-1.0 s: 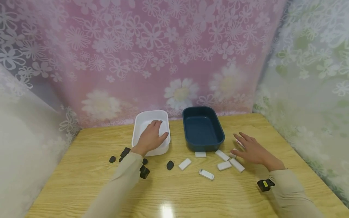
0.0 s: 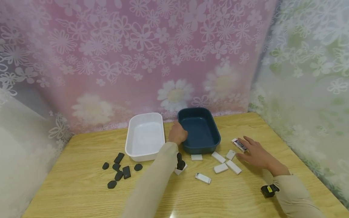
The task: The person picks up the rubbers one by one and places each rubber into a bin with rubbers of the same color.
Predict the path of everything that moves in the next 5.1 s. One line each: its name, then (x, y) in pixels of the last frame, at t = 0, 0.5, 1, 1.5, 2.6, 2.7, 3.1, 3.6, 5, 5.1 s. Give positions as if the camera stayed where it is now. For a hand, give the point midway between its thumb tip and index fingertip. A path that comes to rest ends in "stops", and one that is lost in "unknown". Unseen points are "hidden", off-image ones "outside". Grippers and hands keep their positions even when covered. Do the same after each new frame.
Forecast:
white eraser with dark printed sleeve: (239, 145) (239, 144) (238, 143) (229, 127) (196, 129) (196, 129) (195, 134) stops
right hand: (240, 146) (243, 144) (241, 147) (232, 129) (201, 130) (201, 130) (200, 133) (220, 130) (230, 155) (230, 154)

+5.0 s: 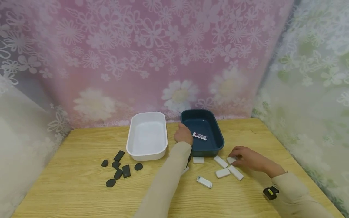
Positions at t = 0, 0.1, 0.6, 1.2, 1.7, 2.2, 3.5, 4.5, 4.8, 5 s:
small off-white eraser: (232, 160) (231, 159) (239, 138) (205, 126) (200, 129) (200, 131) stops
white rectangular eraser: (236, 173) (236, 173) (236, 173) (236, 173) (236, 173) (236, 173) (237, 172) (234, 152) (218, 136) (209, 133)
right hand: (233, 160) (233, 159) (240, 140) (209, 127) (203, 130) (206, 132) (236, 167) (235, 153) (223, 136) (213, 135)

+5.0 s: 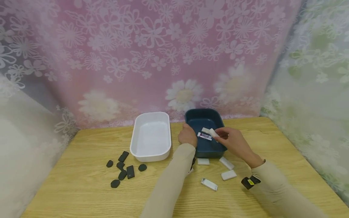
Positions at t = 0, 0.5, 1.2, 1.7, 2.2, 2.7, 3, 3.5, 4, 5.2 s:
white rectangular eraser: (214, 134) (204, 143) (204, 146) stops
white rectangular eraser: (227, 163) (227, 163) (227, 163) (227, 163) (227, 163) (228, 163) (229, 163) (234, 135) (215, 135) hidden
right hand: (218, 136) (208, 143) (209, 144) (231, 145) (235, 163) (232, 166) (234, 164) (239, 137) (219, 135) (217, 138)

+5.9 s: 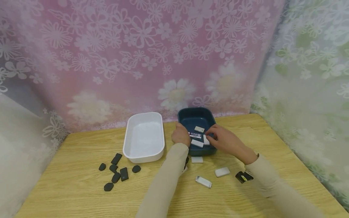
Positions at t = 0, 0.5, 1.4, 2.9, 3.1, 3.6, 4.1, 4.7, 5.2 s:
white rectangular eraser: (222, 172) (222, 172) (216, 146) (186, 123) (186, 126) stops
white eraser with green-marked sleeve: (203, 182) (203, 182) (203, 182) (203, 182) (203, 182) (203, 182) (203, 182) (199, 177) (211, 128)
right hand: (210, 138) (225, 168) (220, 148) (191, 124) (191, 127) (200, 127) (200, 166) (200, 177) (210, 131)

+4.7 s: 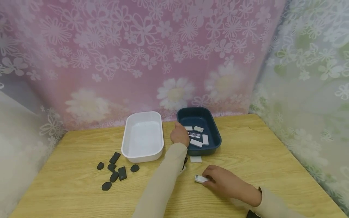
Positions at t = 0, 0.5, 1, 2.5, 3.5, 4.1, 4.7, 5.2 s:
white eraser with green-marked sleeve: (201, 180) (211, 129) (202, 121) hidden (204, 128) stops
right hand: (206, 181) (214, 132) (206, 123) (204, 131) (214, 127) (214, 119) stops

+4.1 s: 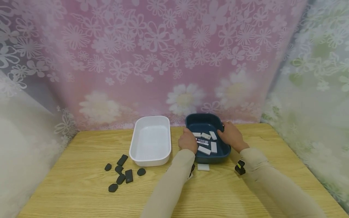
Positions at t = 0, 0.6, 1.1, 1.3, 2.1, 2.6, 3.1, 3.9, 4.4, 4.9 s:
white rectangular eraser: hidden (188, 177) (188, 177) (188, 177) (188, 177) (192, 175) (192, 174) (199, 138) hidden hidden
left hand: (193, 136) (193, 136) (193, 135) (193, 132) (196, 152) (194, 172) (192, 174) (202, 140) (211, 136) (212, 136)

